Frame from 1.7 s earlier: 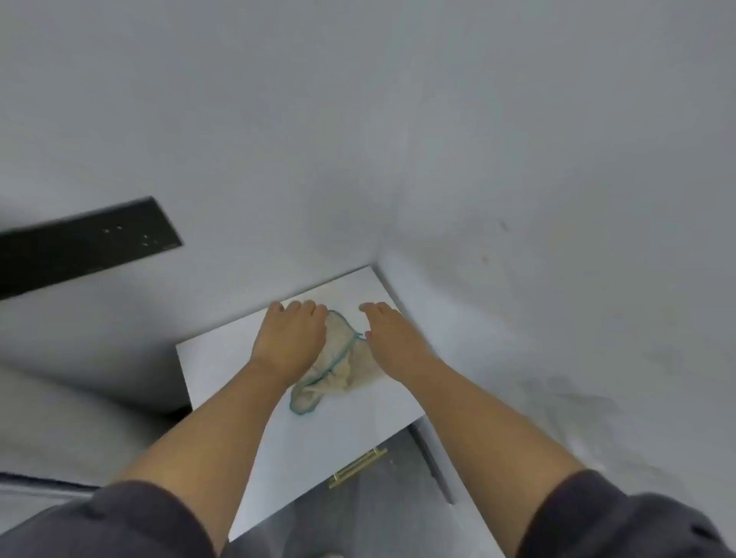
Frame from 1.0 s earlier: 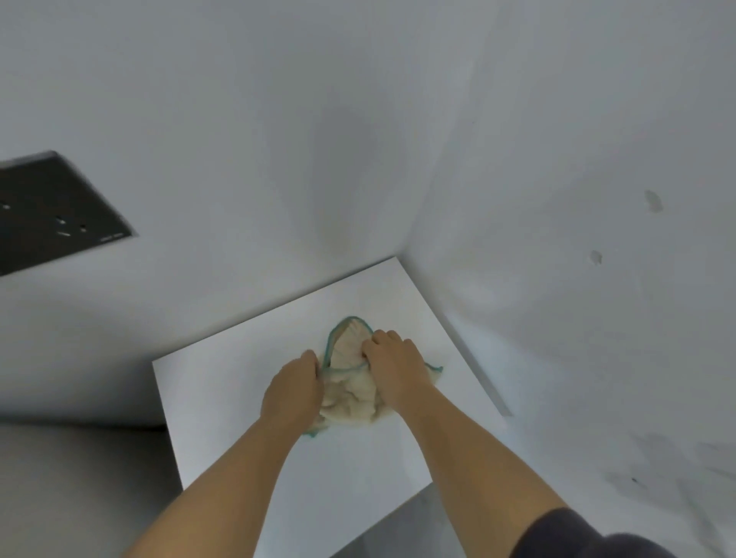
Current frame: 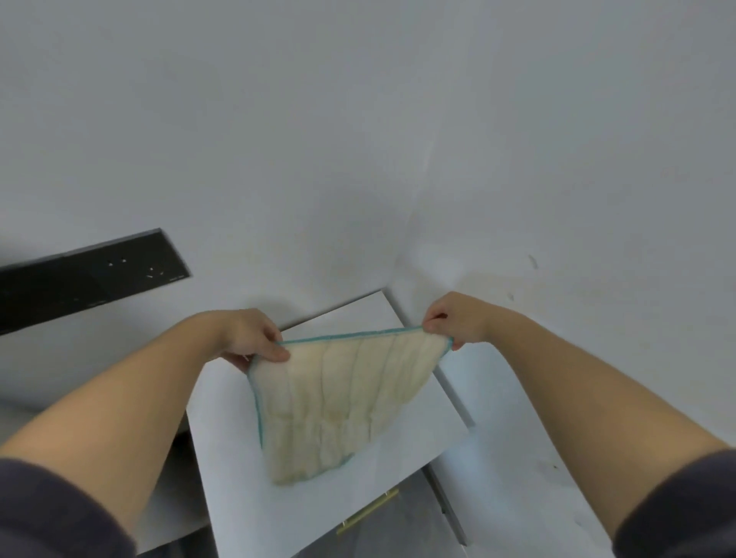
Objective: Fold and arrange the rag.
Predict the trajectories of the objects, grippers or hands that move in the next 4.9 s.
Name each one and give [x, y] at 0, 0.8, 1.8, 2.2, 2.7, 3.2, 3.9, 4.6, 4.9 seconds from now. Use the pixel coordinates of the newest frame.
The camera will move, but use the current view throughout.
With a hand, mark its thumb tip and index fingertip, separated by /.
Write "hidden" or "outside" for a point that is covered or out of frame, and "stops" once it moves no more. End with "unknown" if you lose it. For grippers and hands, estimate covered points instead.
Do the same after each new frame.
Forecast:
beige rag with teal trim: [333, 396] [357, 385] [351, 366] [364, 340] [349, 318] [363, 391] [358, 396] [391, 350] [489, 321]
left hand: [288, 357]/[284, 357] [308, 387]/[306, 375] [330, 318]/[325, 307] [326, 331]/[328, 331] [308, 272]/[312, 274] [336, 414]/[335, 413] [324, 363]/[320, 363] [370, 317]/[367, 319] [448, 252]/[433, 244]
right hand: [427, 325]/[427, 335] [420, 366]/[408, 359] [342, 329]/[338, 329] [359, 299]/[365, 309] [391, 275]/[389, 276] [401, 414]/[405, 413] [381, 362]/[381, 362] [420, 339]/[422, 340] [544, 323]/[528, 307]

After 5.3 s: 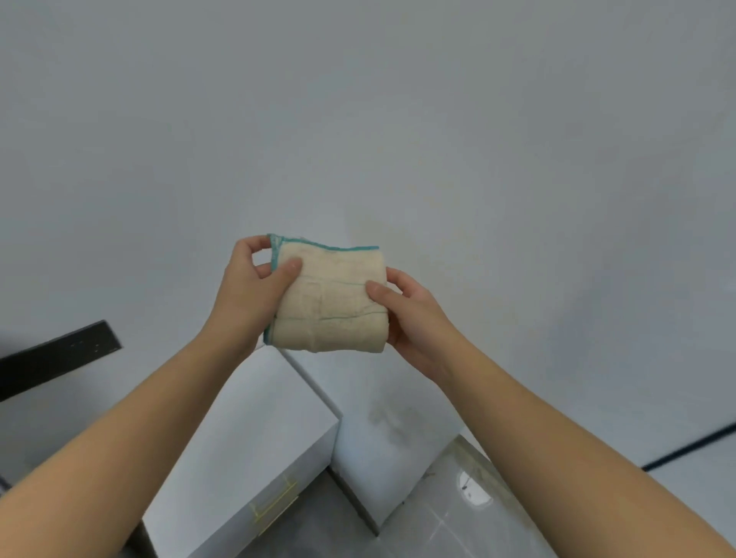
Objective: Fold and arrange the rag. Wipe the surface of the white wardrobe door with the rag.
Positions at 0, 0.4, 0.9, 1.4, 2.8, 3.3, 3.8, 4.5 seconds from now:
beige rag with teal trim: [328, 297] [614, 346] outside outside outside outside outside hidden
left hand: [294, 253]/[277, 236] [576, 272]/[564, 246] outside outside outside outside outside outside
right hand: [367, 286]/[362, 271] [695, 322]/[687, 273] outside outside outside outside outside unknown

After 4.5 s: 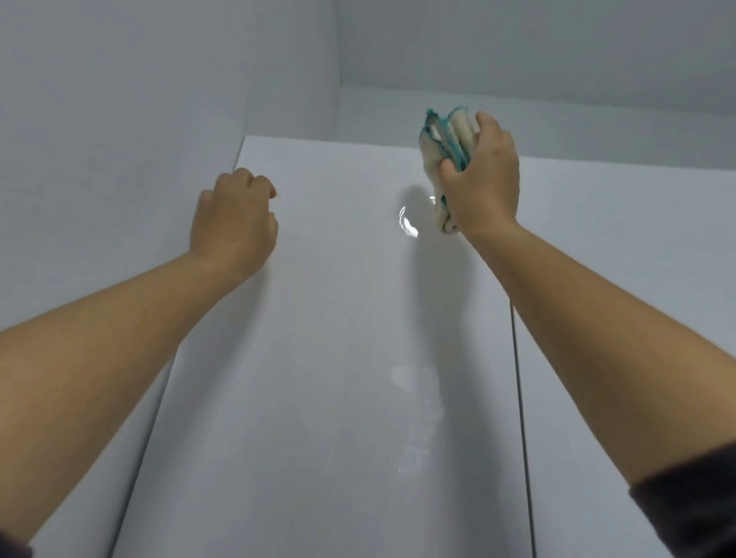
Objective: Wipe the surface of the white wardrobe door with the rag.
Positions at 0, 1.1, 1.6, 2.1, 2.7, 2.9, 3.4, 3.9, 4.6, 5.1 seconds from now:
beige rag with teal trim: [449, 161] [323, 144] [257, 142] [244, 183] [257, 248] [280, 202] [282, 186] [390, 158] [446, 176] [293, 183]
left hand: [265, 207]/[264, 189] [223, 202]/[226, 151] [214, 194]/[218, 140] [216, 196]/[222, 145] [209, 200]/[219, 149] [210, 203]/[217, 150] [210, 204]/[219, 152] [207, 208]/[219, 158] [209, 207]/[222, 159] [211, 200]/[217, 148]
right hand: [453, 154]/[479, 110] [339, 162]/[334, 150] [274, 154]/[261, 138] [258, 190]/[231, 169] [275, 251]/[255, 241] [310, 211]/[296, 204] [313, 191]/[301, 182] [416, 183]/[410, 154] [459, 187]/[464, 176] [307, 197]/[301, 187]

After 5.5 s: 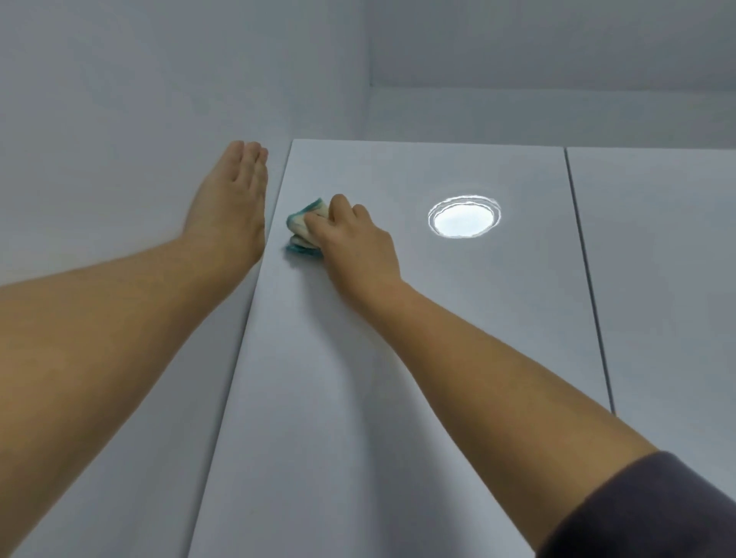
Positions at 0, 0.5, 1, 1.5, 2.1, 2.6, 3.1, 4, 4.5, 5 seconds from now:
beige rag with teal trim: [311, 229] [435, 219] [560, 233] [474, 231] [313, 228] [269, 345] [279, 297] [356, 311] [385, 314] [399, 353]
left hand: [266, 211]/[275, 154] [263, 227]/[274, 174] [258, 241]/[269, 187] [256, 248]/[270, 194] [257, 257]/[265, 194] [249, 253]/[263, 196] [249, 259]/[264, 202] [247, 255]/[264, 203] [258, 254]/[295, 216] [281, 277]/[322, 235]
right hand: [337, 242]/[324, 224] [476, 232]/[454, 205] [593, 251]/[586, 227] [490, 254]/[491, 230] [341, 238]/[330, 222] [301, 349]/[282, 330] [320, 299]/[305, 286] [379, 304]/[357, 293] [412, 320]/[386, 303] [430, 340]/[400, 330]

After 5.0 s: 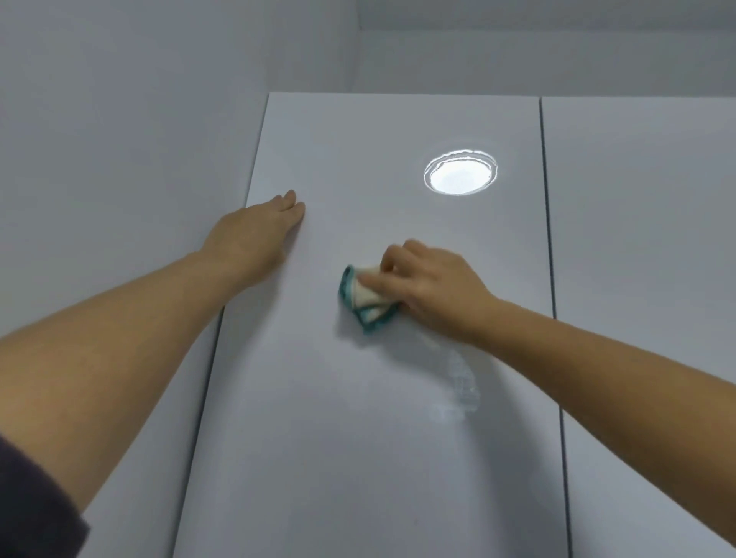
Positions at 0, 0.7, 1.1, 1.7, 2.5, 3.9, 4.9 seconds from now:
beige rag with teal trim: [369, 297] [419, 350] [485, 204] [482, 347] [439, 398] [328, 292] [241, 322]
left hand: [261, 230]/[299, 189] [268, 230]/[293, 194] [267, 231]/[293, 195] [269, 228]/[289, 199] [260, 233]/[291, 203] [246, 229]/[276, 227] [244, 226]/[266, 212]
right hand: [396, 285]/[371, 277] [444, 344]/[422, 331] [516, 203]/[487, 186] [505, 337]/[484, 323] [462, 390]/[437, 376] [355, 284]/[338, 274] [268, 304]/[258, 310]

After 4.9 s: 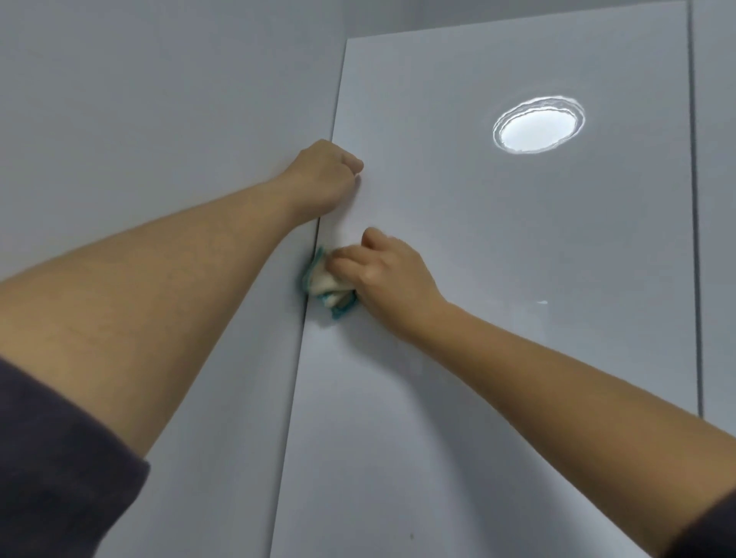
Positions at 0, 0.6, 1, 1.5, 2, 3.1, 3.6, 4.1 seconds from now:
beige rag with teal trim: [331, 282] [329, 291] [340, 387] [326, 429] [342, 447] [463, 454] [531, 244] [578, 506]
left hand: [331, 184]/[354, 168] [324, 187]/[354, 182] [362, 199]/[347, 206] [384, 237]/[354, 184] [366, 234]/[351, 201] [414, 263]/[394, 215] [452, 267]/[436, 215] [504, 301]/[484, 239]
right hand: [356, 264]/[347, 270] [356, 271]/[343, 276] [357, 355]/[349, 364] [346, 401]/[338, 412] [357, 419]/[353, 429] [482, 427]/[462, 424] [568, 243]/[535, 219] [593, 484]/[571, 472]

